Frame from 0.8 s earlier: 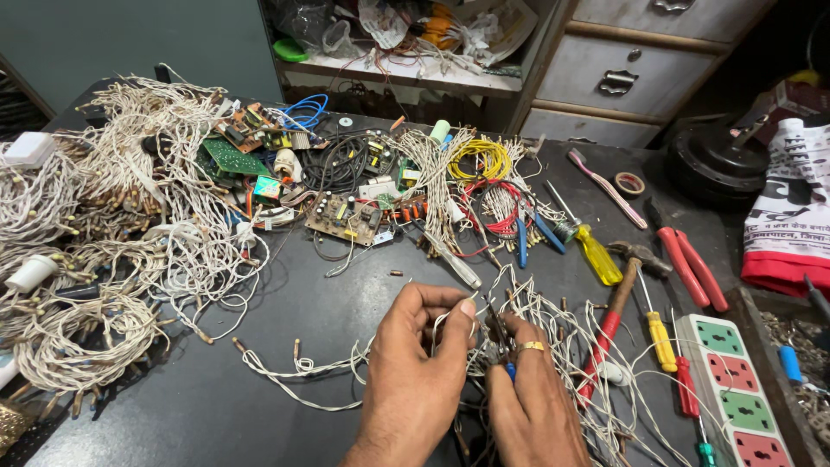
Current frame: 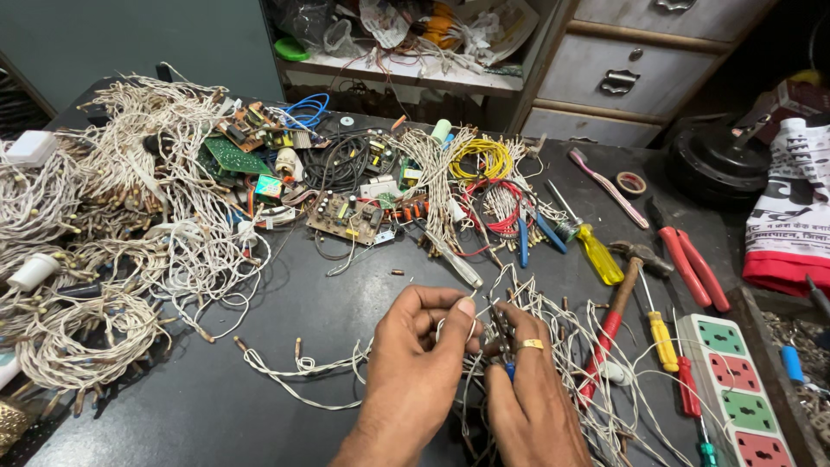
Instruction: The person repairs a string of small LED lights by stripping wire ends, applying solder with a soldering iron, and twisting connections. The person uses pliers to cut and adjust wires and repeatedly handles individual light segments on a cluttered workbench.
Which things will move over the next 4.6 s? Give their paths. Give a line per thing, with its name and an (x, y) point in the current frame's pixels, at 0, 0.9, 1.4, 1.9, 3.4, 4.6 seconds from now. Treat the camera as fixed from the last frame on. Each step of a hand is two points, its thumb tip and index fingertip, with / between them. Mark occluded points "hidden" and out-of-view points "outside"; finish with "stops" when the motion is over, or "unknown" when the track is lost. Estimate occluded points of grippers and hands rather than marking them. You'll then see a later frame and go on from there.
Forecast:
blue-handled wire stripper: (504, 346) (503, 346) (505, 342) (627, 301) (545, 330) (542, 331)
white LED light string: (476, 370) (474, 370) (476, 368) (505, 362) (487, 374) (492, 383)
left hand: (468, 309)/(465, 305) (467, 304)/(464, 303) (465, 300)/(462, 299) (453, 295)/(448, 290) (478, 310)/(469, 312) (475, 316)/(471, 310)
right hand: (502, 364)/(503, 299) (494, 362)/(502, 298) (501, 378)/(499, 357) (626, 321)/(603, 298) (500, 325)/(495, 320) (491, 332)/(486, 329)

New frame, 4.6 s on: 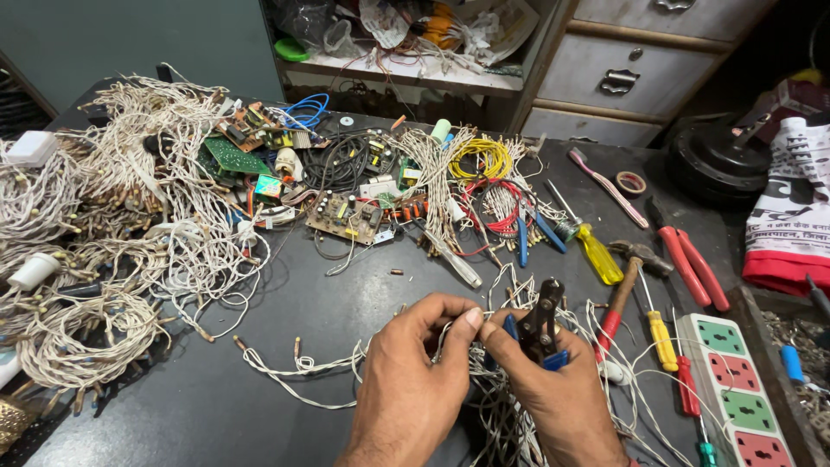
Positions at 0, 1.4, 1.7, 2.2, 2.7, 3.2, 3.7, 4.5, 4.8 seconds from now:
blue-handled wire stripper: (541, 331) (639, 260) (612, 278) stops
white LED light string: (490, 383) (515, 371) (501, 367) (488, 383) (487, 383) (490, 384) (488, 381) (490, 383) (476, 364)
left hand: (473, 315)/(469, 309) (476, 315)/(465, 315) (465, 300)/(458, 303) (466, 304)/(461, 300) (454, 302)/(453, 300) (463, 308)/(463, 308) (462, 304)/(462, 308) (464, 306)/(459, 304) (433, 294)/(433, 289)
right hand: (490, 332)/(485, 328) (689, 257)/(690, 228) (549, 298)/(535, 291) (488, 323)/(479, 308) (491, 325)/(490, 312) (489, 330)/(484, 319) (492, 329)/(490, 319) (492, 329)/(488, 318) (506, 317)/(512, 321)

